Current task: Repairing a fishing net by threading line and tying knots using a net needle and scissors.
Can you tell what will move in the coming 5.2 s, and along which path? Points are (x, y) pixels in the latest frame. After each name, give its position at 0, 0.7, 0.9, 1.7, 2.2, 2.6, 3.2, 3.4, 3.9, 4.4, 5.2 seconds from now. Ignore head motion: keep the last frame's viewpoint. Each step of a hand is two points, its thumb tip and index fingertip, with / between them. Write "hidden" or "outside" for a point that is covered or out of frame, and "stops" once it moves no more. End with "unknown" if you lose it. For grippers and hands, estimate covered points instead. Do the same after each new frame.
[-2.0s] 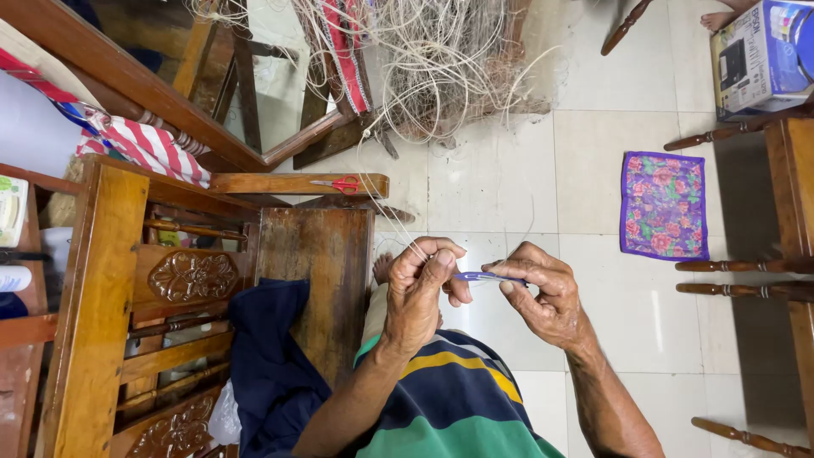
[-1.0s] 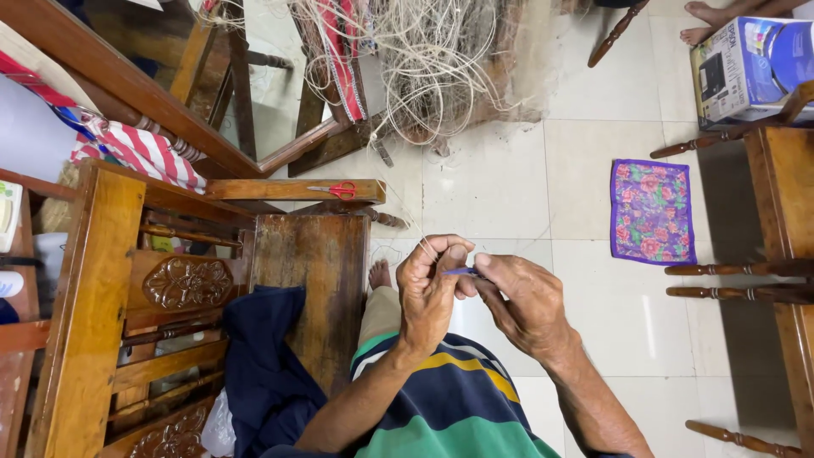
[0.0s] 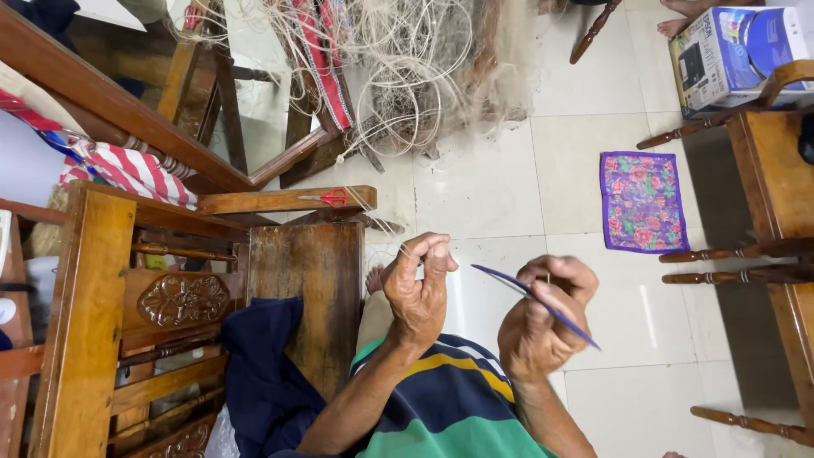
purple net needle: (534, 299) (543, 337) (529, 317) (490, 289) (542, 276) (554, 249) (611, 249) (598, 255) (441, 257) (368, 248) (353, 257)
white fishing net edge cord: (404, 249) (406, 256) (404, 258) (390, 258) (376, 261) (377, 260) (368, 269) (353, 268) (344, 272) (310, 291) (295, 281)
left hand: (438, 251)/(444, 240) (434, 258)/(447, 256) (434, 260)/(444, 258) (435, 250)/(435, 239) (417, 247)/(426, 240) (421, 251)/(430, 254) (417, 261)/(427, 268) (397, 253)/(408, 259) (394, 269)/(398, 279) (353, 274)/(357, 276) (339, 276)/(344, 281)
right hand: (539, 305)/(534, 290) (523, 332)/(510, 318) (510, 314)/(498, 302) (490, 295)/(476, 283) (549, 282)/(538, 265) (598, 243)/(587, 226) (630, 257)/(632, 239) (586, 259)/(572, 247) (453, 246)/(445, 237) (389, 205)/(378, 229) (357, 218)/(357, 237)

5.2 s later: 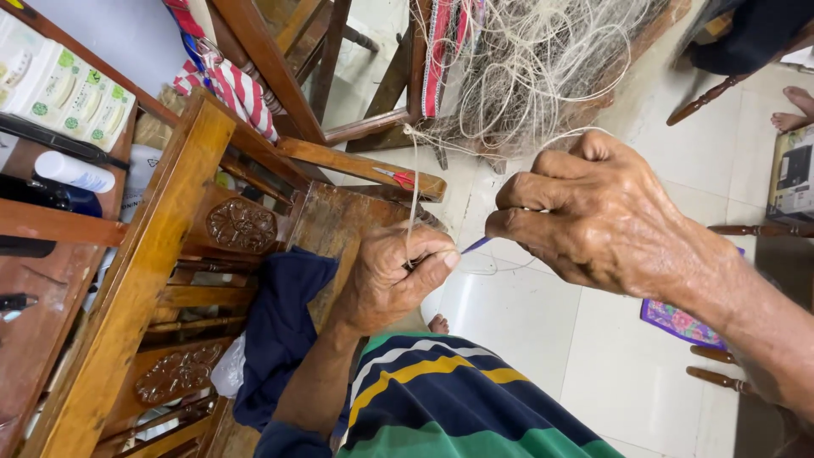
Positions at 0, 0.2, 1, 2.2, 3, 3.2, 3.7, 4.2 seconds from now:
purple net needle: (483, 242) (486, 239) (498, 286) (511, 348) (521, 340) (513, 335) (513, 353) (499, 361)
white fishing net edge cord: (410, 244) (407, 242) (467, 247) (464, 261) (472, 265) (473, 263) (466, 265) (463, 265)
left hand: (455, 254)/(452, 260) (454, 254)/(450, 258) (518, 270)/(506, 272) (518, 280)/(516, 280) (526, 287)/(522, 283) (523, 288)/(518, 285) (516, 286)/(510, 284) (513, 285)/(508, 286)
right hand: (506, 207)/(491, 224) (506, 221)/(491, 226) (506, 312)/(494, 269) (492, 368)/(502, 370) (521, 343)/(502, 324) (499, 332)/(492, 313) (497, 337)/(488, 337) (488, 342)/(480, 346)

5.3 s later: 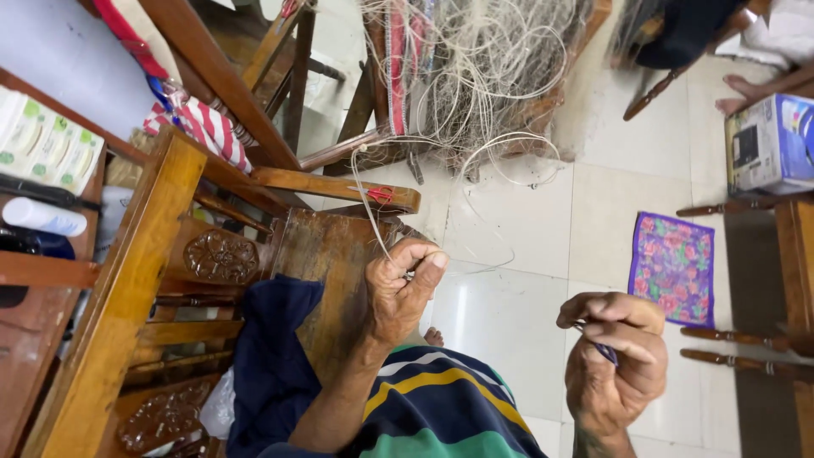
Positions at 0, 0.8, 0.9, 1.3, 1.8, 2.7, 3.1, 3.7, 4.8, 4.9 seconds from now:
purple net needle: (600, 343) (476, 263) (476, 261) (487, 267) (460, 293) (503, 301) (495, 358) (517, 324) (513, 316) (543, 301)
white fishing net edge cord: (388, 257) (399, 273) (403, 275) (406, 269) (418, 252) (435, 258) (419, 263) (420, 252) (421, 249) (409, 256)
left hand: (440, 256)/(441, 268) (454, 276)/(454, 279) (458, 279)/(456, 282) (459, 275)/(460, 281) (472, 269)/(464, 275) (492, 268)/(489, 269) (477, 272)/(481, 279) (473, 259)/(471, 265) (469, 263)/(466, 270) (461, 268)/(459, 280)
right hand: (600, 350)/(596, 337) (517, 249)/(488, 254) (499, 250)/(488, 254) (514, 238)/(491, 251) (485, 303)/(480, 282) (486, 323)/(494, 325) (486, 395)/(494, 400) (521, 322)/(508, 309) (495, 308)/(493, 295) (559, 280)/(531, 270)

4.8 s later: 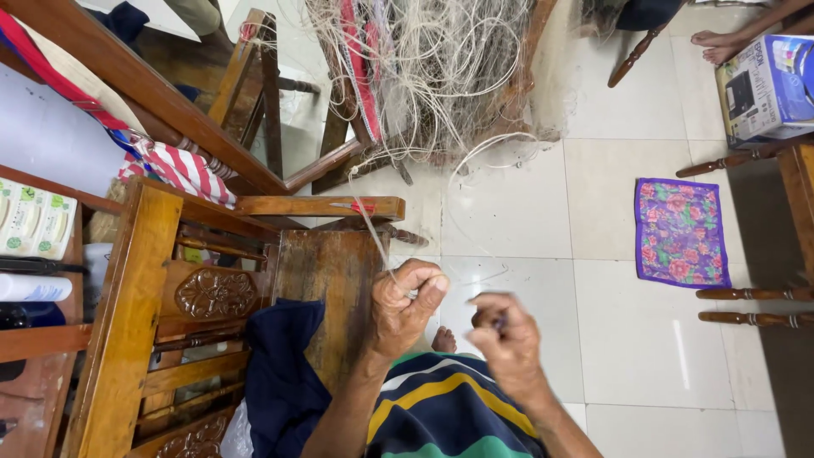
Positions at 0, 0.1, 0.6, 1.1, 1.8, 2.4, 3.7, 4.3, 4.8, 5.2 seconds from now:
purple net needle: (499, 323) (523, 308) (462, 256) (564, 269) (574, 267) (578, 259) (511, 333) (526, 327) (530, 323) (548, 305)
white fishing net edge cord: (390, 272) (378, 283) (378, 292) (403, 267) (414, 249) (415, 251) (419, 271) (421, 267) (423, 265) (411, 249)
left hand: (441, 280)/(441, 286) (432, 288)/(434, 298) (432, 301)/(430, 310) (412, 257)/(420, 259) (392, 244)/(409, 233) (400, 249)/(420, 252) (485, 277)/(481, 276) (478, 272)/(470, 277) (480, 268)/(471, 276) (457, 286)/(462, 273)
right hand: (480, 318)/(477, 305) (536, 285)/(508, 277) (451, 249)/(426, 247) (575, 239)/(559, 238) (625, 232)/(608, 225) (610, 227)/(598, 221) (480, 316)/(479, 320) (500, 312)/(499, 319) (506, 307)/(504, 317) (520, 295)/(514, 283)

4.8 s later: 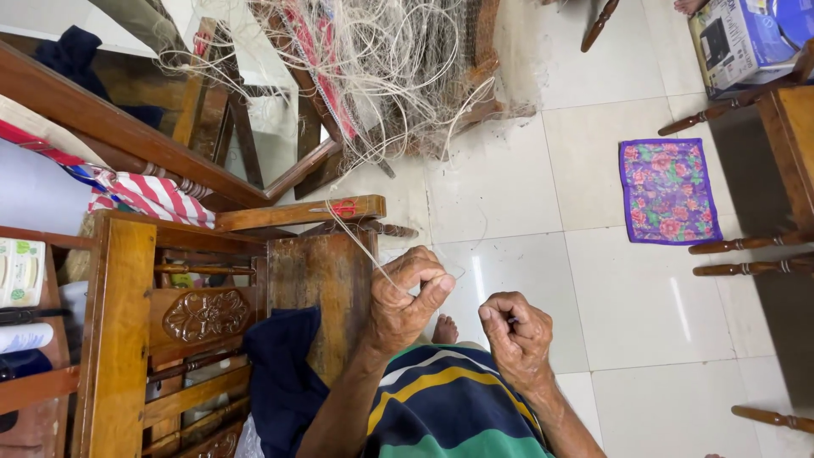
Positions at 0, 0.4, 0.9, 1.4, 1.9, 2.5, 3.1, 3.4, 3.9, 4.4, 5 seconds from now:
purple net needle: (511, 321) (528, 300) (508, 280) (495, 275) (501, 270) (500, 275) (505, 281) (502, 284) (506, 297) (511, 282) (520, 280)
white fishing net edge cord: (392, 280) (380, 263) (380, 260) (378, 254) (401, 271) (407, 271) (413, 270) (406, 276) (409, 273) (416, 283) (421, 276)
left hand: (450, 277)/(443, 284) (430, 297)/(436, 280) (393, 273)/(417, 270) (392, 262)/(413, 259) (383, 266)/(405, 262) (385, 259)/(407, 269) (381, 260)/(400, 263) (385, 271)/(402, 272) (396, 270)/(413, 274) (404, 275)/(424, 286) (432, 287)/(437, 281)
right hand: (486, 307)/(486, 317) (499, 294)/(492, 282) (470, 283)/(465, 257) (456, 263)/(452, 263) (477, 253)/(467, 264) (477, 263)/(468, 279) (482, 274)/(466, 280) (482, 276)/(466, 282) (481, 290)/(466, 291) (490, 268)/(468, 271) (500, 262)/(480, 268)

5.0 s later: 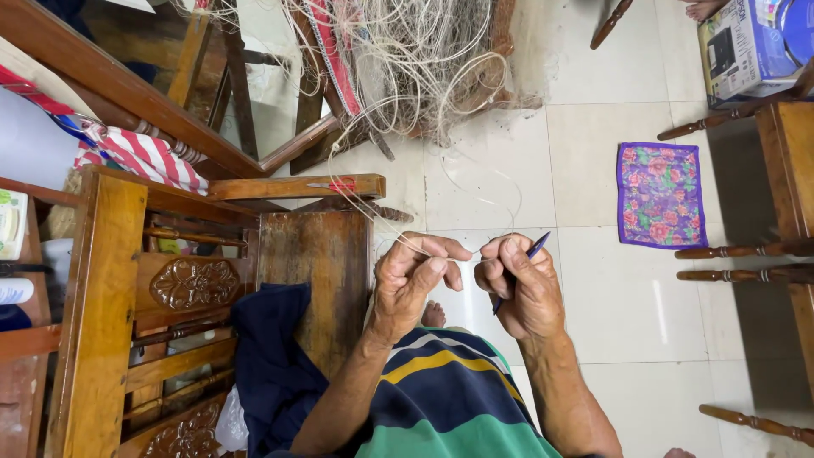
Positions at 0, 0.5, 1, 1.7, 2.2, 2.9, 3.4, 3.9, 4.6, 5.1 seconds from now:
purple net needle: (524, 263) (524, 262) (524, 271) (484, 285) (491, 276) (494, 275) (486, 262) (478, 261) (474, 263) (480, 258)
white fishing net edge cord: (426, 253) (434, 254) (426, 252) (423, 245) (435, 247) (434, 246) (433, 245) (434, 247) (434, 242) (438, 240)
left hand: (439, 264)/(443, 258) (449, 264)/(448, 258) (445, 254)/(439, 251) (449, 254)/(443, 253) (452, 257)/(456, 250) (442, 251)/(451, 252) (447, 251)/(451, 251) (452, 257)/(459, 257) (447, 251)/(447, 256) (455, 251)/(453, 258)
right hand: (505, 244)/(485, 250) (512, 238)/(491, 244) (542, 249)/(514, 218) (478, 286)/(468, 272) (491, 278)/(480, 264) (490, 273)/(491, 273) (487, 262)/(487, 267) (479, 262)/(481, 272) (476, 273)/(476, 261) (483, 264)/(500, 265)

